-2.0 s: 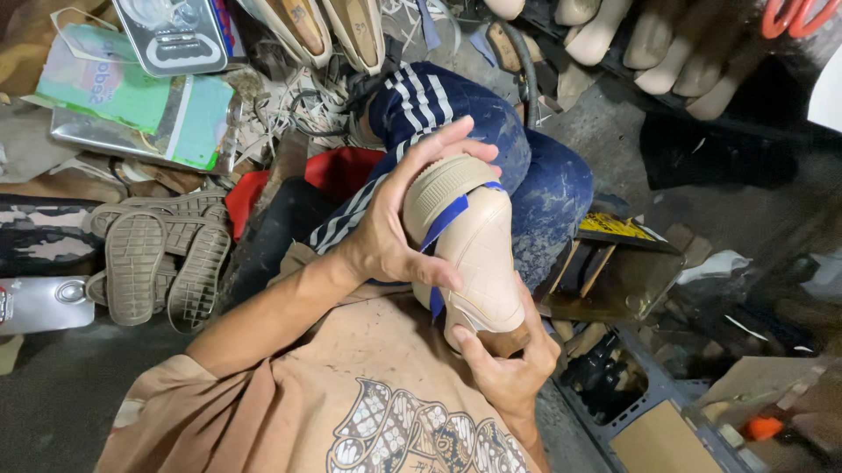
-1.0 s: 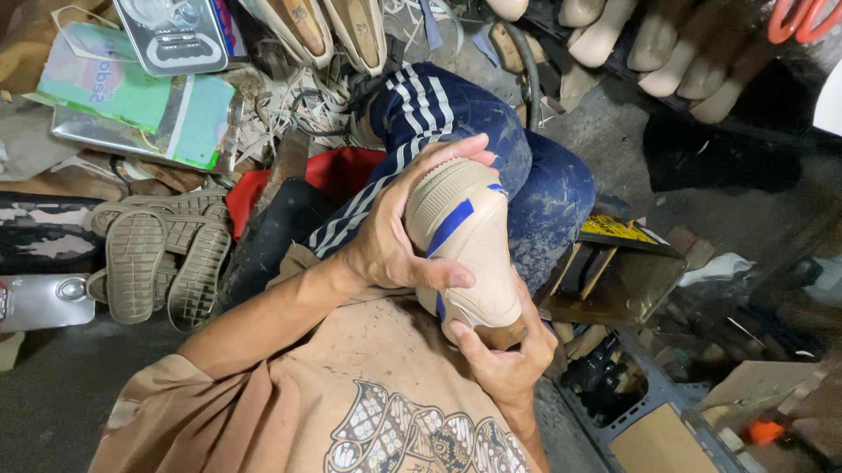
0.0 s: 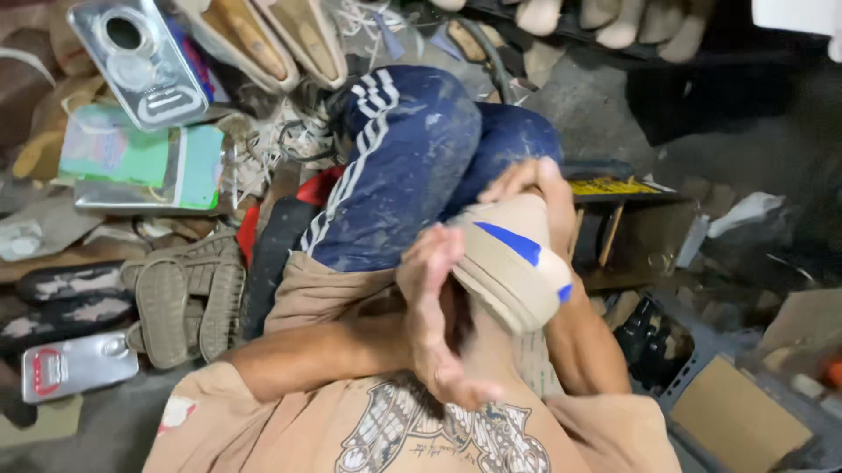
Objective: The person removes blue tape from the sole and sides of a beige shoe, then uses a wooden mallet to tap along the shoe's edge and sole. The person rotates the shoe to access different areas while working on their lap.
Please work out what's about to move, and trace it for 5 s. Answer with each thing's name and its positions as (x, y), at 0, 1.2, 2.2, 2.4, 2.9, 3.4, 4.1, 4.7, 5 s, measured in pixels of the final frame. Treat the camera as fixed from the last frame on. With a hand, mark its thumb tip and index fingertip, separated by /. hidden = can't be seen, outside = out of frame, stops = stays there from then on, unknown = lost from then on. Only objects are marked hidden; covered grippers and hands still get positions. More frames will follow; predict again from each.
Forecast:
beige shoe with rubber sole and blue strip: (510, 256) (504, 287) (503, 290) (501, 291) (500, 288) (496, 294) (496, 289) (494, 288) (499, 283)
left hand: (495, 401)/(442, 258) (513, 338)/(505, 281) (512, 349)/(518, 305) (514, 347)/(519, 302) (511, 348)/(512, 293) (503, 354)/(511, 305) (508, 352)/(509, 296) (503, 347)/(504, 297) (509, 344)/(508, 290)
right hand: (546, 163)/(504, 200) (480, 379)/(551, 302) (478, 347)/(529, 341) (475, 344)/(531, 341) (474, 343)/(529, 327) (469, 341)/(525, 355) (472, 345)/(523, 325) (489, 342)/(525, 346) (498, 344)/(543, 307)

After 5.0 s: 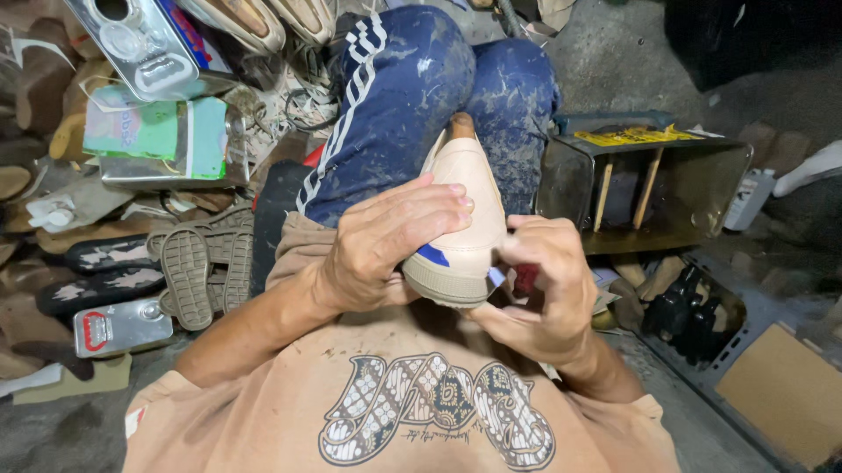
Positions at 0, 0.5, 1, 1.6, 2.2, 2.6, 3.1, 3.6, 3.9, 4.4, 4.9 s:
beige shoe with rubber sole and blue strip: (460, 218) (468, 229) (463, 229) (451, 229) (475, 165) (470, 155) (481, 159) (478, 159) (472, 146) (469, 165) (474, 166)
left hand: (468, 282)/(469, 225) (441, 272)/(484, 253) (444, 279)/(473, 246) (427, 312)/(446, 237) (446, 258)/(419, 186) (448, 239)/(417, 181) (447, 243)/(418, 186) (447, 231)/(418, 185) (450, 230)/(421, 185) (447, 233)/(421, 184) (437, 266)/(406, 190)
right hand: (464, 286)/(510, 243) (474, 308)/(510, 310) (467, 319)/(505, 292) (447, 340)/(537, 215) (487, 177)/(529, 72) (486, 172)/(502, 68) (502, 198)/(535, 109) (500, 190)/(526, 122) (467, 162)/(497, 81) (476, 191)/(501, 96) (498, 189)/(536, 144)

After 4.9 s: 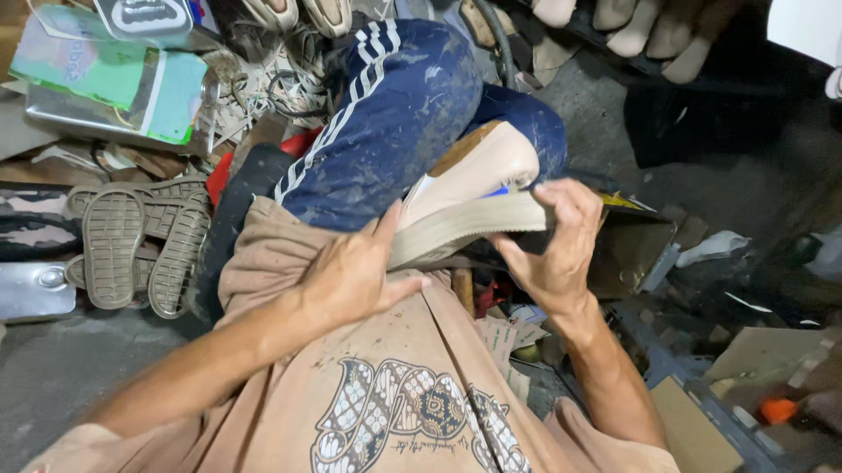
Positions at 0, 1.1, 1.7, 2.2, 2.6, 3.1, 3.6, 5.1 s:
beige shoe with rubber sole and blue strip: (474, 197) (507, 182) (503, 177) (511, 162) (492, 190) (491, 180) (486, 188) (497, 176)
left hand: (417, 285)/(399, 204) (486, 197)/(498, 193) (507, 176)/(494, 177) (499, 155)/(525, 146) (451, 248)/(455, 167) (447, 240)/(452, 161) (455, 242)/(448, 166) (480, 223)/(494, 169)
right hand: (490, 223)/(540, 191) (497, 236)/(548, 210) (499, 236)/(539, 197) (507, 215)/(546, 159) (503, 230)/(543, 184) (498, 210)/(536, 165) (502, 211)/(531, 149) (481, 224)/(534, 184)

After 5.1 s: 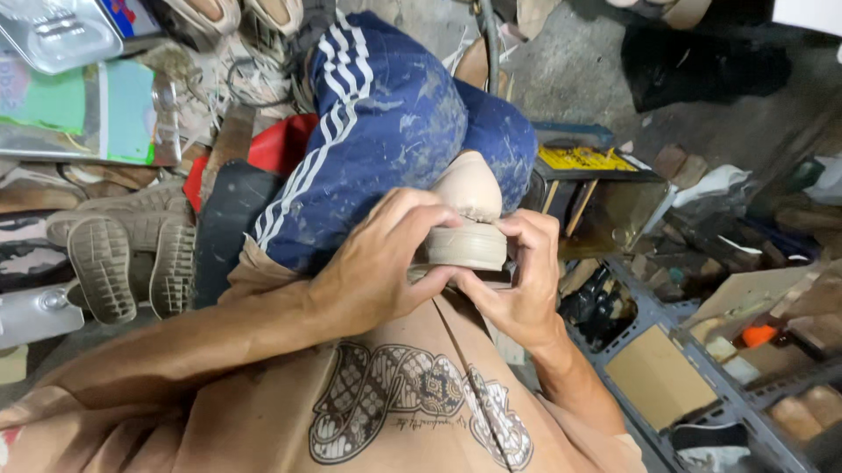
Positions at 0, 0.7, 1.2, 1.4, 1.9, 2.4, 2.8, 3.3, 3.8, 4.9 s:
beige shoe with rubber sole and blue strip: (466, 217) (447, 250) (445, 263) (449, 269) (449, 276) (444, 268) (449, 280) (445, 280) (447, 277) (446, 291)
left hand: (451, 268)/(460, 219) (429, 331)/(455, 310) (444, 351)/(462, 340) (444, 350)/(465, 341) (435, 356)/(464, 344) (431, 352)/(459, 339) (437, 356)/(463, 346) (430, 359)/(457, 348) (425, 357)/(457, 346) (430, 368)/(456, 357)
right hand: (453, 262)/(505, 222) (479, 321)/(524, 269) (558, 320)/(514, 303) (520, 335)/(466, 316) (503, 350)/(471, 344) (538, 323)/(544, 319) (529, 353)/(465, 329) (513, 329)/(497, 342) (520, 351)/(518, 341) (518, 369)/(503, 339)

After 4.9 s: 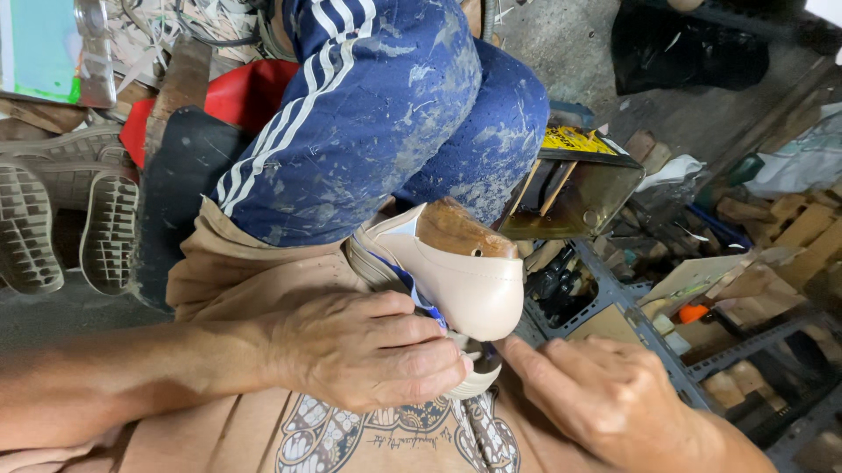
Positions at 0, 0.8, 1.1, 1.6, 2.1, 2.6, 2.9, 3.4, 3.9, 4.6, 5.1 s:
beige shoe with rubber sole and blue strip: (450, 285) (372, 261) (417, 284) (438, 295) (432, 291) (421, 298) (422, 299) (425, 299) (425, 298) (424, 290) (455, 276)
left hand: (435, 375)/(462, 361) (303, 324)/(288, 301) (346, 346)/(352, 333) (392, 345)/(410, 347) (405, 372)/(429, 364) (403, 384)/(426, 373) (409, 388)/(432, 380) (410, 384)/(434, 377) (415, 378)/(432, 372) (413, 385)/(434, 372) (450, 325)/(474, 320)
right hand: (525, 371)/(508, 338) (421, 306)/(450, 253) (455, 343)/(460, 332) (453, 315)/(454, 325) (460, 326)/(478, 339) (452, 360)/(468, 353) (453, 349)/(477, 366) (455, 344)/(462, 345) (454, 346)/(447, 336) (477, 338)/(434, 313) (482, 307)/(501, 303)

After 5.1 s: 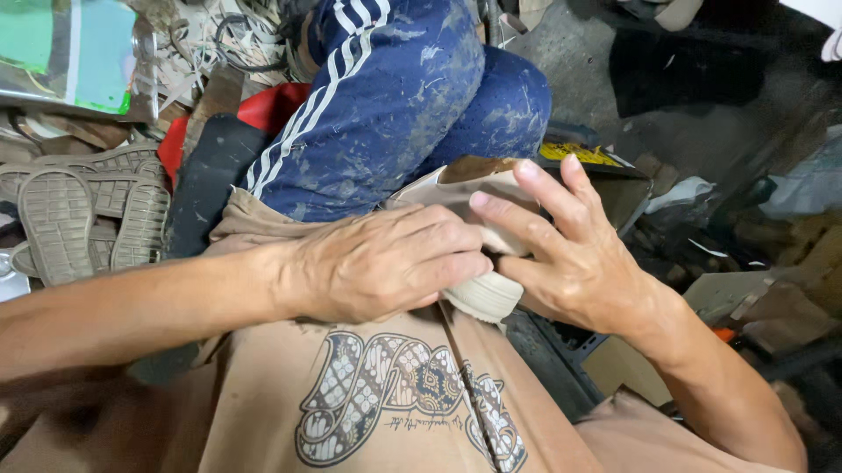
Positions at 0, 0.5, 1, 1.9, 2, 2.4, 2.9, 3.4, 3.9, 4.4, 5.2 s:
beige shoe with rubber sole and blue strip: (463, 230) (478, 242) (454, 242) (505, 166) (507, 159) (508, 156) (504, 150) (444, 192) (474, 157) (483, 154) (492, 151)
left hand: (458, 267)/(482, 264) (452, 296)/(479, 286) (454, 331)/(467, 321) (484, 215)/(507, 167) (491, 212)/(513, 158) (487, 209)/(508, 159) (493, 188)/(509, 126) (455, 204)/(459, 156) (462, 197)/(476, 137) (468, 203)/(485, 151) (482, 206)/(491, 151)
right hand: (490, 263)/(509, 264) (499, 268)/(521, 291) (494, 283)/(460, 244) (482, 246)/(510, 173) (483, 229)/(511, 173) (487, 232)/(535, 175) (487, 193)/(532, 149) (460, 198)/(497, 156) (465, 197)/(518, 148) (473, 203)/(520, 175) (477, 208)/(523, 165)

